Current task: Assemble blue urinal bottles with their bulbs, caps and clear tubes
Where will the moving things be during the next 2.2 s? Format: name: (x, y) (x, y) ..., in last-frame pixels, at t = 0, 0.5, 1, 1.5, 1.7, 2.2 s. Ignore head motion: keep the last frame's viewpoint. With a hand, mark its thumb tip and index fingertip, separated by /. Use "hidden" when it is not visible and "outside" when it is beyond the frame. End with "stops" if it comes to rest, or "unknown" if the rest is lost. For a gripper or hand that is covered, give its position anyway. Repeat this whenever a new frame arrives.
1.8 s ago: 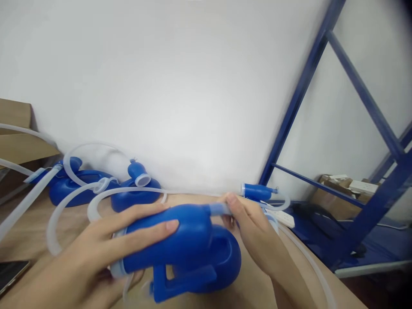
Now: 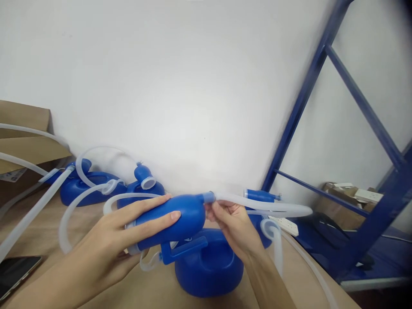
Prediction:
blue urinal bulb with handle: (169, 221) (169, 232) (165, 228) (164, 227) (163, 226) (162, 230)
left hand: (146, 230)/(176, 215) (149, 244)/(167, 212) (147, 247)/(163, 207) (146, 243)/(165, 207) (144, 239)/(164, 207) (144, 247)/(163, 210)
right hand: (212, 201)/(207, 207) (216, 202)/(204, 193) (215, 217)/(202, 218) (223, 207)/(203, 222) (213, 212)/(204, 229) (207, 213)/(208, 232)

